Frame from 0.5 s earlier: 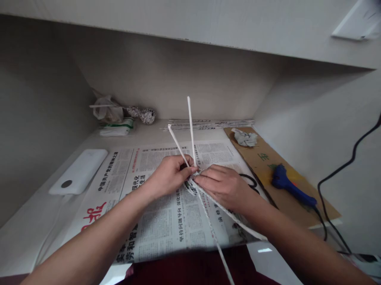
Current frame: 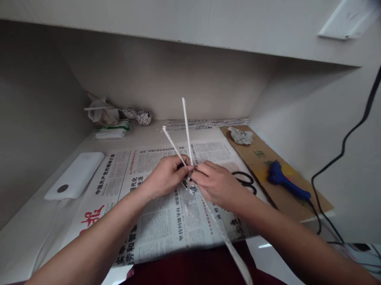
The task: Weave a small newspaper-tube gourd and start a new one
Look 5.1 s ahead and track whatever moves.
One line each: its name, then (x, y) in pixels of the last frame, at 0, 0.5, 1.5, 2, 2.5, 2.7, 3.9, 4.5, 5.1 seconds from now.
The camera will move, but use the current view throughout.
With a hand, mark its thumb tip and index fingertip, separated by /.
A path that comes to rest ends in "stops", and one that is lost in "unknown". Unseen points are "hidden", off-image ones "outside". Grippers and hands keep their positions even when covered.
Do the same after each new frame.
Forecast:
woven newspaper gourd with four loose tube ends: (190, 183) (194, 185) (197, 185) (194, 184) (194, 185) (193, 186) (194, 186) (199, 190) (198, 191)
left hand: (192, 167)/(193, 172) (194, 180)/(197, 174) (196, 172)/(197, 172) (195, 171)/(196, 172) (197, 164)/(193, 179) (198, 164)/(197, 178) (199, 178)/(198, 170) (204, 187)/(202, 180) (207, 187)/(202, 182)
right hand: (195, 180)/(195, 182) (197, 173)/(200, 182) (201, 181)/(199, 183) (204, 184)/(194, 180) (198, 183)/(194, 184) (200, 179)/(199, 181) (200, 179)/(203, 175) (199, 183)/(199, 181) (199, 186)/(192, 176)

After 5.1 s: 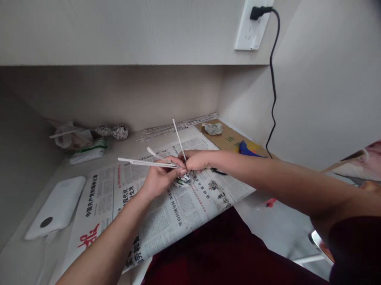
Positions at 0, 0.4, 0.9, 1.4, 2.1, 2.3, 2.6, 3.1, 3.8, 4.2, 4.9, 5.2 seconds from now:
left hand: (188, 171)/(184, 169) (188, 176)/(182, 155) (187, 172)/(189, 162) (186, 173)/(190, 162) (186, 174)/(190, 167) (187, 175)/(191, 167) (187, 174)/(190, 165) (188, 174)/(188, 169) (187, 171)/(187, 167) (187, 172)/(184, 173) (189, 177)/(187, 172) (189, 176)/(190, 171)
right hand: (184, 175)/(177, 169) (185, 172)/(181, 164) (185, 167)/(192, 161) (192, 172)/(186, 173) (190, 167)/(186, 171) (190, 167)/(187, 170) (191, 173)/(191, 179) (186, 174)/(187, 175) (188, 174)/(188, 176) (186, 173)/(187, 177) (191, 175)/(188, 179) (190, 178)/(185, 177)

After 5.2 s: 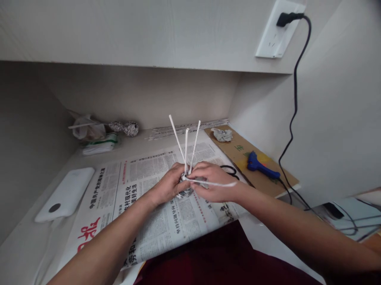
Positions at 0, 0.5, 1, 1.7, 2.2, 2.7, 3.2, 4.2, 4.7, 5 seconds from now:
woven newspaper gourd with four loose tube ends: (185, 185) (184, 184) (184, 185) (183, 179) (179, 175) (172, 168) (172, 171) (177, 168) (176, 174) (167, 168)
left hand: (193, 183)/(194, 177) (191, 176)/(196, 167) (191, 177)/(194, 171) (185, 169)/(189, 166) (178, 163)/(181, 164) (170, 154)/(172, 153) (171, 154)/(173, 158) (174, 161)/(179, 163) (173, 159)/(174, 164) (163, 149)/(163, 158)
right hand: (193, 185)/(189, 184) (184, 172)/(183, 165) (183, 164)/(186, 164) (177, 160)/(182, 158) (167, 157)/(170, 156) (164, 177)/(165, 154) (163, 180)/(165, 160) (166, 184)/(174, 168) (167, 180)/(167, 174) (166, 178)/(167, 153)

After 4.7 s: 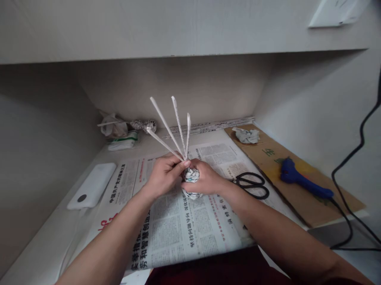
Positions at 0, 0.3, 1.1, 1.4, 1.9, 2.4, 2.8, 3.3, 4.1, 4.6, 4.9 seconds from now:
woven newspaper gourd with four loose tube ends: (192, 180) (182, 172) (185, 179) (181, 170) (188, 171) (192, 175) (193, 176) (194, 176) (194, 181) stops
left hand: (189, 163)/(190, 168) (178, 151)/(178, 160) (182, 153)/(179, 164) (176, 149)/(175, 158) (184, 157)/(186, 161) (187, 159)/(189, 162) (188, 158)/(185, 162) (189, 159)/(185, 161) (192, 164)/(188, 164) stops
right hand: (182, 185)/(182, 178) (180, 183)/(182, 155) (179, 179)/(177, 164) (184, 165)/(186, 155) (179, 184)/(182, 161) (181, 178)/(185, 157) (186, 163)/(188, 162) (190, 160)/(189, 159) (192, 162)/(193, 162) stops

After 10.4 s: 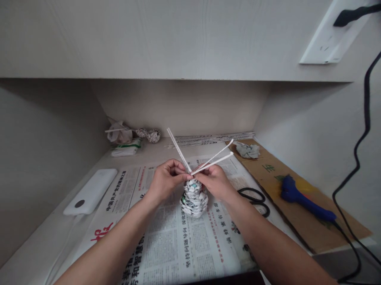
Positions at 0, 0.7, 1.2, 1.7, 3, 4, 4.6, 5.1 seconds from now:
left hand: (193, 177)/(185, 171) (195, 178)/(191, 174) (195, 176)/(188, 172) (195, 177)/(188, 176) (192, 172)/(187, 173) stops

